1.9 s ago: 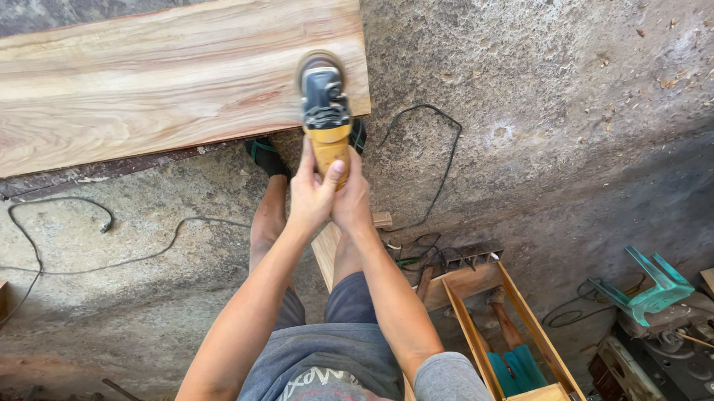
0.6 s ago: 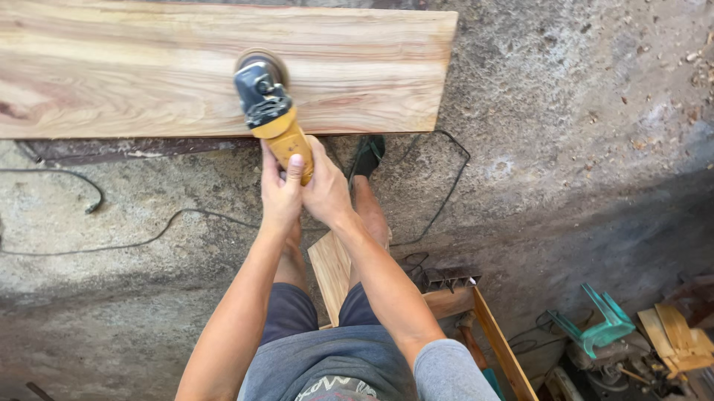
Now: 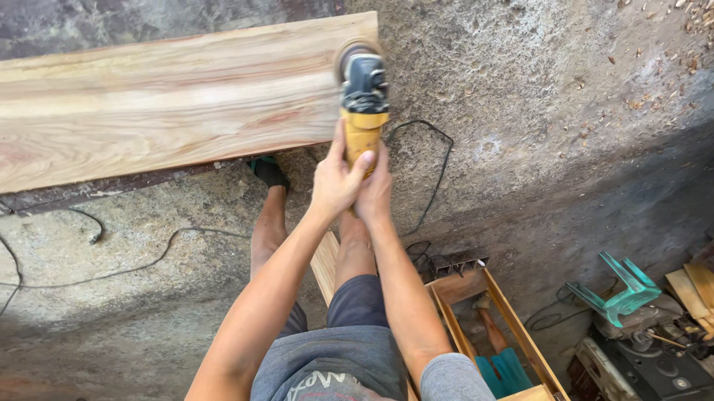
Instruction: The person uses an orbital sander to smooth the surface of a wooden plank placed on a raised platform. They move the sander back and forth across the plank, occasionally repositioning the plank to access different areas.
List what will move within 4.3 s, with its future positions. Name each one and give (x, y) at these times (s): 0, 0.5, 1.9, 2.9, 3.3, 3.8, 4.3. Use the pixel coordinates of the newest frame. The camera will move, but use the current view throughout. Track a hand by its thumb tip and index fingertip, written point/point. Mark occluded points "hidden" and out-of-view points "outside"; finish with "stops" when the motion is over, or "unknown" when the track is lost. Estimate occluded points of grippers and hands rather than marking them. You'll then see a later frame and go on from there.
yellow and black power sander: (364, 111) (346, 119) (335, 98) (219, 101) (52, 119) (199, 90) (219, 93)
left hand: (371, 156)/(335, 120) (361, 159)/(325, 124) (355, 137)/(319, 105) (235, 142)/(207, 116) (78, 151)/(80, 126) (200, 137)/(189, 107) (231, 135)/(211, 109)
right hand: (342, 163)/(372, 136) (331, 167)/(361, 140) (330, 151)/(359, 122) (228, 160)/(248, 123) (96, 171)/(103, 124) (201, 150)/(220, 116) (227, 148)/(248, 114)

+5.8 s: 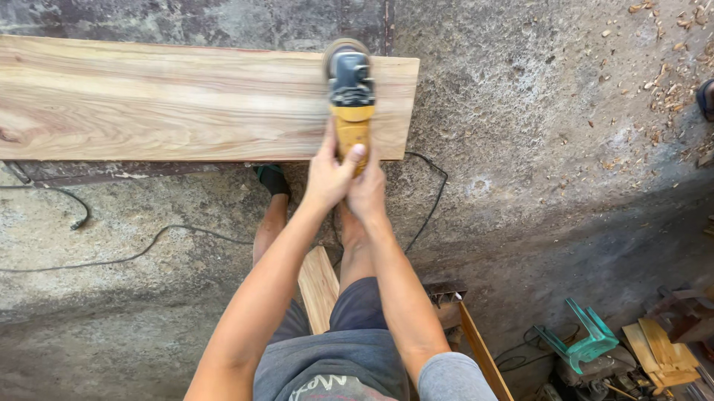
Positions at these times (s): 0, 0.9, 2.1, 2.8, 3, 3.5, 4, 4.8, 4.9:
yellow and black power sander: (351, 108) (164, 91) (278, 87) (125, 118) (29, 111) (47, 117) (235, 124) outside (18, 96)
left hand: (363, 145)/(331, 112) (178, 131)/(155, 101) (271, 128)/(250, 86) (124, 161)/(112, 127) (34, 150)/(29, 122) (67, 155)/(60, 128) (229, 165)/(213, 125) outside (39, 134)/(31, 105)
right hand: (339, 158)/(361, 131) (170, 149)/(195, 113) (269, 135)/(293, 120) (121, 172)/(143, 138) (46, 170)/(76, 127) (60, 172)/(85, 131) (225, 171)/(252, 149) (3, 149)/(22, 106) (38, 153)/(62, 112)

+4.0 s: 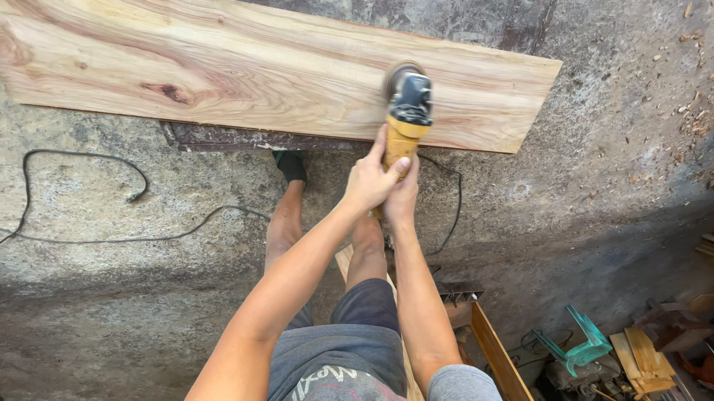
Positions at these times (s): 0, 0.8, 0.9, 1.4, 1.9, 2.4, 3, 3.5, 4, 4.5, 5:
yellow and black power sander: (407, 125) (197, 78) (242, 84) (418, 108) (346, 123) (250, 128) (451, 153) (280, 133) (311, 155) (433, 168) (262, 158)
left hand: (408, 162)/(382, 124) (224, 116)/(205, 89) (265, 122)/(236, 92) (422, 148)/(391, 111) (350, 164)/(322, 127) (268, 165)/(245, 134) (445, 191)/(424, 151) (294, 170)/(267, 138) (320, 189)/(294, 155) (428, 201)/(409, 161) (273, 193)/(249, 161)
right hand: (385, 167)/(407, 148) (217, 133)/(239, 93) (248, 139)/(272, 102) (396, 154)/(420, 137) (327, 170)/(355, 146) (253, 177)/(276, 143) (427, 187)/(438, 174) (280, 178)/(297, 150) (300, 199)/(324, 171) (413, 196)/(418, 183) (259, 202)/(280, 174)

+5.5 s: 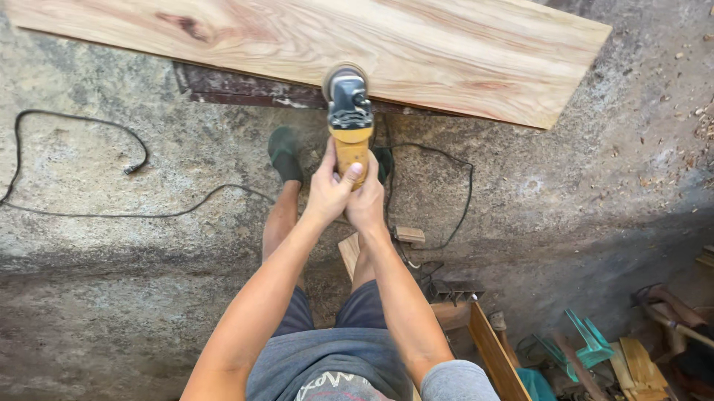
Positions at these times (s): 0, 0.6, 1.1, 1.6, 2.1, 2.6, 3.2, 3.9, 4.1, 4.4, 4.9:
yellow and black power sander: (350, 129) (481, 146) (294, 113) (405, 145) (536, 167) (462, 139) (347, 101) (434, 117) (491, 124) (554, 137) (439, 112)
left hand: (360, 164)/(335, 133) (470, 181)/(454, 139) (312, 148)/(293, 125) (416, 182)/(386, 146) (537, 200)/(519, 159) (465, 175)/(437, 138) (364, 139)/(335, 107) (454, 158)/(425, 126) (500, 161)/(467, 127) (554, 169)/(532, 129) (444, 151)/(413, 113)
right hand: (337, 172)/(365, 145) (452, 177)/(458, 165) (289, 164)/(313, 132) (394, 188)/(416, 166) (505, 195)/(516, 187) (439, 177)/(460, 158) (344, 155)/(368, 122) (430, 163)/(450, 139) (474, 168)/(494, 147) (524, 169)/(534, 158) (416, 158)/(440, 135)

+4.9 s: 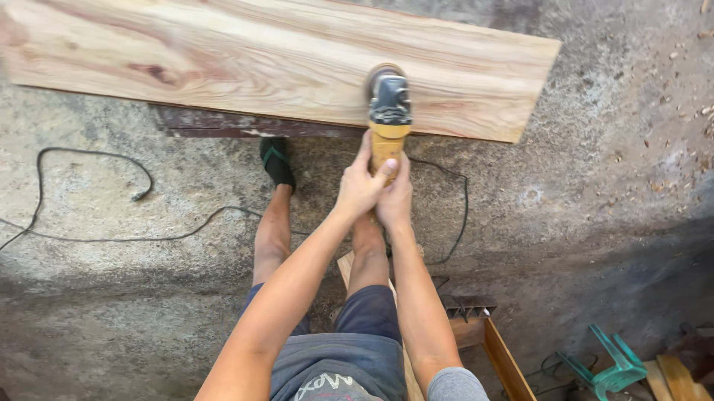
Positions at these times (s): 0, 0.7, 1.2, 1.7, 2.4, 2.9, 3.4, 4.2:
yellow and black power sander: (389, 126) (358, 114) (531, 126) (508, 117) (371, 81) (317, 68) (557, 94) (521, 94)
left hand: (394, 163)/(366, 128) (372, 152)/(347, 120) (531, 158)/(502, 119) (517, 149)/(483, 113) (382, 118)/(350, 90) (333, 107)/(307, 78) (555, 131)/(526, 90) (112, 41)/(65, 15)
right hand: (373, 171)/(396, 147) (352, 161)/(378, 135) (502, 159)/(522, 146) (485, 154)/(504, 137) (360, 131)/(386, 106) (316, 120)/(339, 94) (522, 135)/(544, 124) (474, 138)/(493, 121)

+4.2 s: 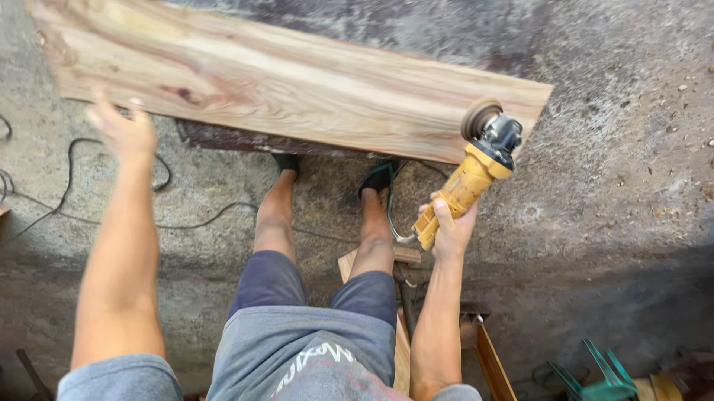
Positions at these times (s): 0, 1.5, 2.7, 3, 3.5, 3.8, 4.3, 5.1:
yellow and black power sander: (477, 167) (225, 154) (114, 122) (152, 126) (168, 122) (216, 125) (131, 121) (275, 126)
left hand: (132, 104)/(95, 84) (227, 192)/(221, 163) (115, 156)/(112, 135) (151, 165)/(147, 140) (174, 157)/(161, 132) (210, 160)/(198, 130) (140, 155)/(132, 135) (271, 161)/(255, 132)
right hand: (438, 201)/(456, 186) (220, 201)/(241, 171) (133, 170)/(147, 143) (150, 174)/(171, 148) (170, 170)/(189, 144) (212, 168)/(234, 149) (141, 165)/(160, 140) (268, 167)/(290, 151)

